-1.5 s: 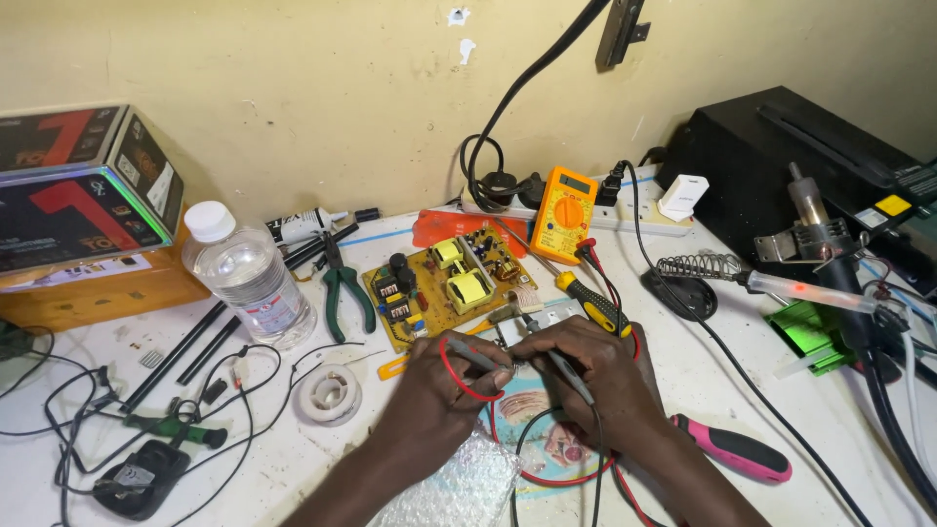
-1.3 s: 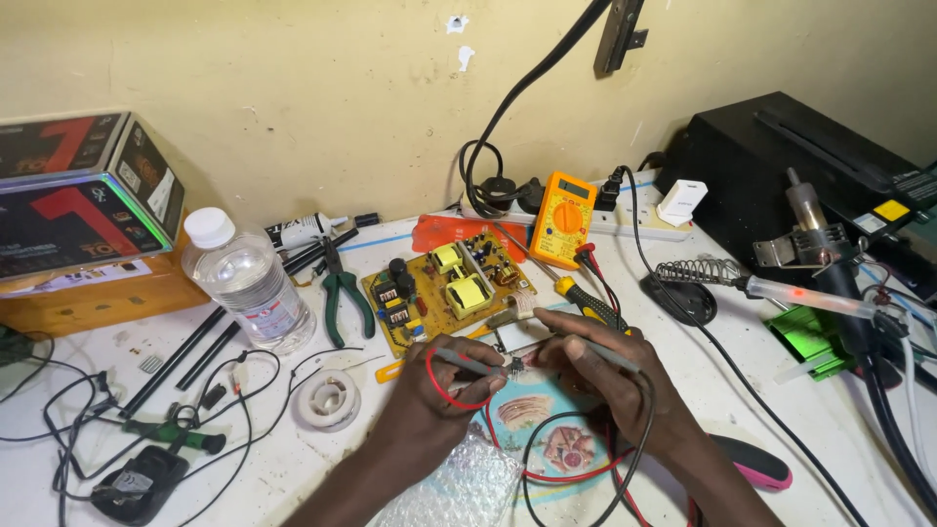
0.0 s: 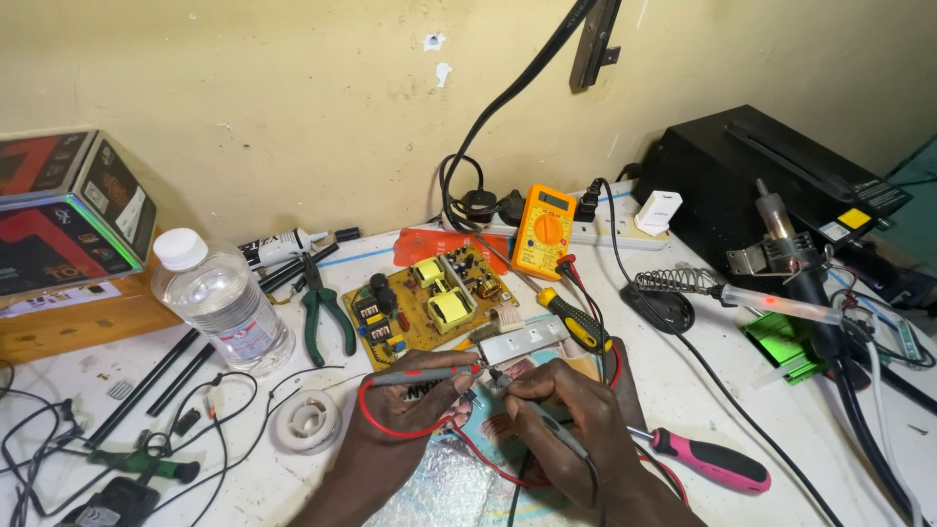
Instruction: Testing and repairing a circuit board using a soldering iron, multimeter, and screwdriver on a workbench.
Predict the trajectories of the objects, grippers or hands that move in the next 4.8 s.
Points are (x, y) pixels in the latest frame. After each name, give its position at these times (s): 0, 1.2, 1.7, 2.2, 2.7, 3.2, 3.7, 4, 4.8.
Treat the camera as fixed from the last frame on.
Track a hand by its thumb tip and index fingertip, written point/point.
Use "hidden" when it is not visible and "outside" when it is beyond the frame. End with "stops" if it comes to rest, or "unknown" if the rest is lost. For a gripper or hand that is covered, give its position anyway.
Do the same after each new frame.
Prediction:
grey multimeter probe with red lead: (425, 376) (455, 381) stops
grey multimeter probe with black lead: (539, 417) (580, 393) stops
left hand: (467, 377)/(477, 364) (482, 391)/(492, 381) (484, 392)/(491, 381) stops
right hand: (514, 404)/(514, 396) (535, 392)/(550, 395) stops

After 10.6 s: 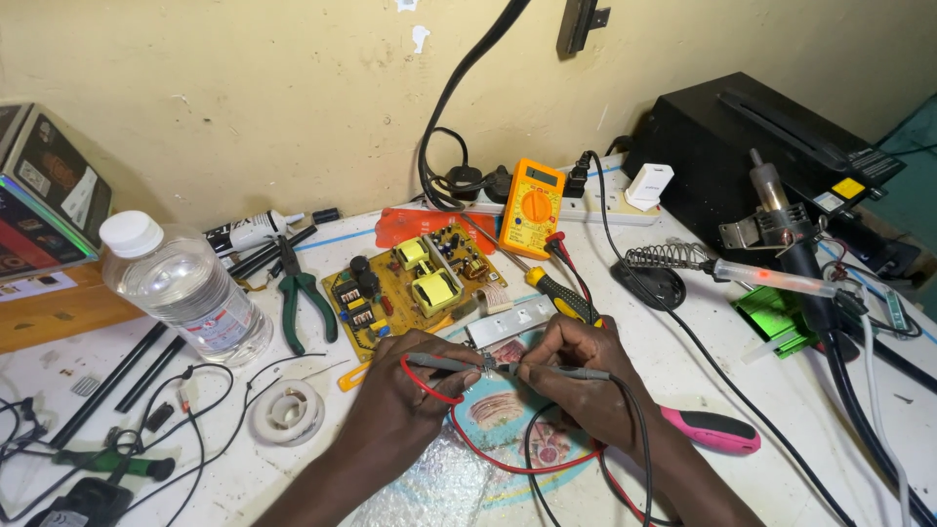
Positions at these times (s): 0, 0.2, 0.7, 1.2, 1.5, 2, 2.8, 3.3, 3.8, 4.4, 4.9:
left hand: (472, 373)/(485, 365) (471, 373)/(484, 366) (472, 373)/(487, 366) (472, 373)/(485, 367) (472, 374)/(485, 367) (478, 362)/(487, 360) (478, 368)/(489, 360) (481, 365)/(491, 361) (480, 364)/(490, 362) (467, 359)/(479, 346) (476, 361)/(488, 354)

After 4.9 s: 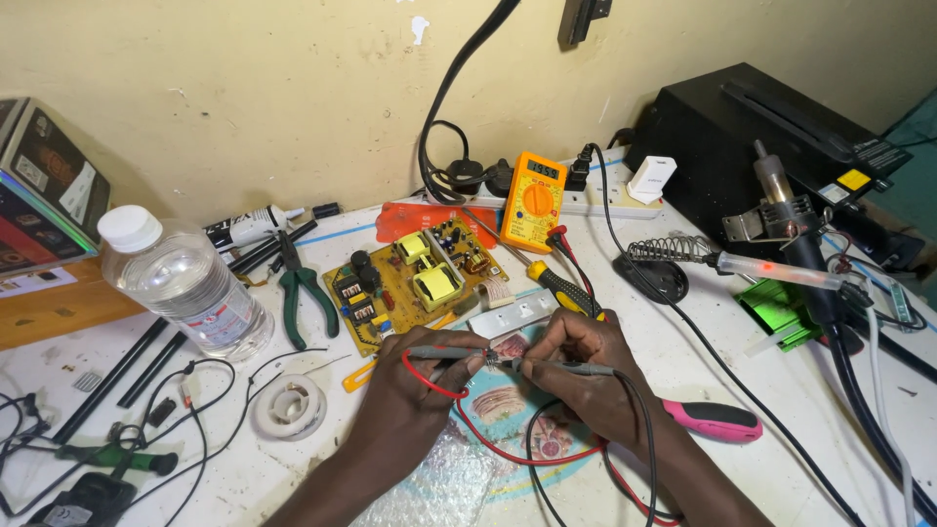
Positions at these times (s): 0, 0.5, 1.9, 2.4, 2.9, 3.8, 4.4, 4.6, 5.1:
grey multimeter probe with red lead: (445, 351) (453, 353) (466, 357) (464, 356) (461, 354) (417, 334) (448, 412) (444, 420) (455, 432)
grey multimeter probe with black lead: (568, 367) (568, 370) (568, 371) (570, 370) (568, 369) (520, 368) (622, 348) (627, 352) (632, 363)
small black three-legged transistor: (492, 356) (492, 356) hidden hidden hidden (471, 348) (537, 347) (543, 360) (541, 373)
left hand: (477, 356)/(489, 349) (479, 360)/(493, 356) (480, 363)/(500, 359) (481, 363)/(498, 361) (481, 361)/(496, 358) (446, 348)/(460, 355) (530, 369)/(535, 330) (533, 372)/(540, 331) (538, 378)/(549, 351)
right hand: (525, 362)/(537, 368) (526, 367)/(536, 370) (528, 369)/(534, 371) (527, 370)/(538, 372) (527, 368)/(535, 368) (488, 363)/(478, 351) (559, 351)/(563, 319) (567, 358)/(565, 327) (557, 372)/(567, 344)

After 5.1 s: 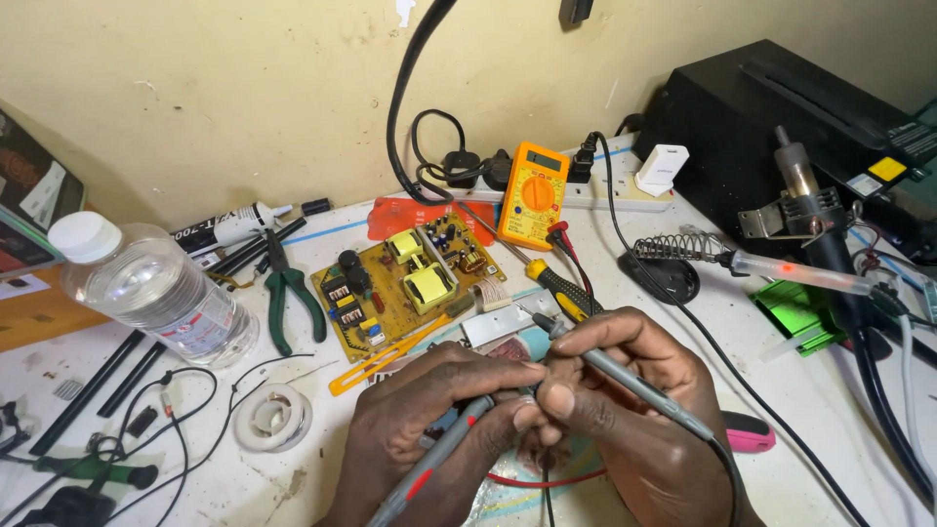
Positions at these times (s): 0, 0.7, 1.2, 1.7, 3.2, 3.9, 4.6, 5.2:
grey multimeter probe with red lead: (433, 463) (410, 461) (417, 462) (415, 461) (429, 413) (419, 400) (419, 362) (419, 364)
grey multimeter probe with black lead: (634, 382) (643, 388) (645, 390) (633, 391) (589, 385) (557, 387) (528, 383) (570, 333)
small black three-legged transistor: (533, 392) (546, 401) (551, 405) (545, 400) (511, 367) (494, 369) (478, 372) (480, 378)
left hand: (528, 402)/(540, 371) (528, 407)/(546, 370) (534, 416)/(549, 374) (524, 412)/(546, 368) (504, 378)/(499, 370) (485, 376)/(487, 375) (452, 362)/(467, 341) (468, 373)/(479, 362)
right hand: (551, 391)/(564, 358) (582, 399)/(584, 361) (581, 405)/(586, 365) (582, 402)/(578, 367) (521, 376)/(528, 351) (489, 394)/(499, 358) (488, 378)/(486, 366) (539, 338)/(522, 340)

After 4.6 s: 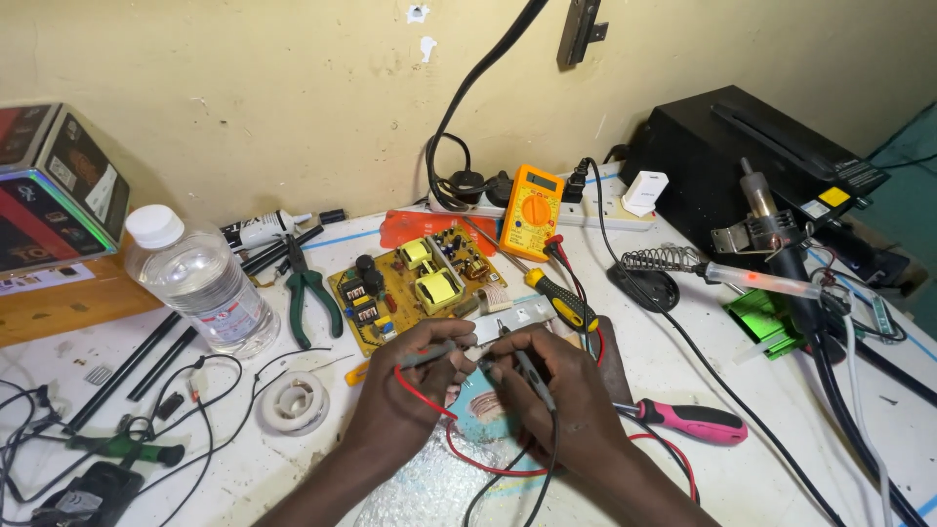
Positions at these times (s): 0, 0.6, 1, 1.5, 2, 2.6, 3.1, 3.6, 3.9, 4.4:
grey multimeter probe with red lead: (432, 353) (433, 352) (452, 359) (449, 349) (457, 353) (434, 348) (445, 350) (491, 401) (638, 319) (562, 348)
grey multimeter probe with black lead: (530, 370) (566, 330) (559, 347) (533, 380) (532, 382) (543, 354) (524, 384) (486, 379) (447, 361) (449, 357)
left hand: (462, 353)/(474, 335) (477, 360)/(486, 352) (478, 366)/(487, 367) (474, 366)/(482, 371) (479, 370)/(482, 371) (475, 355)/(475, 377) (476, 353)/(486, 320) (486, 411)/(490, 310) (460, 349)/(473, 316) (482, 357)/(495, 341)
right hand: (496, 365)/(492, 357) (539, 333)/(523, 336) (528, 352)/(513, 355) (495, 379)/(490, 367) (495, 376)/(493, 366) (517, 356)/(499, 333) (508, 385)/(504, 360) (503, 377)/(508, 352) (597, 317)/(587, 308) (520, 360)/(527, 358)

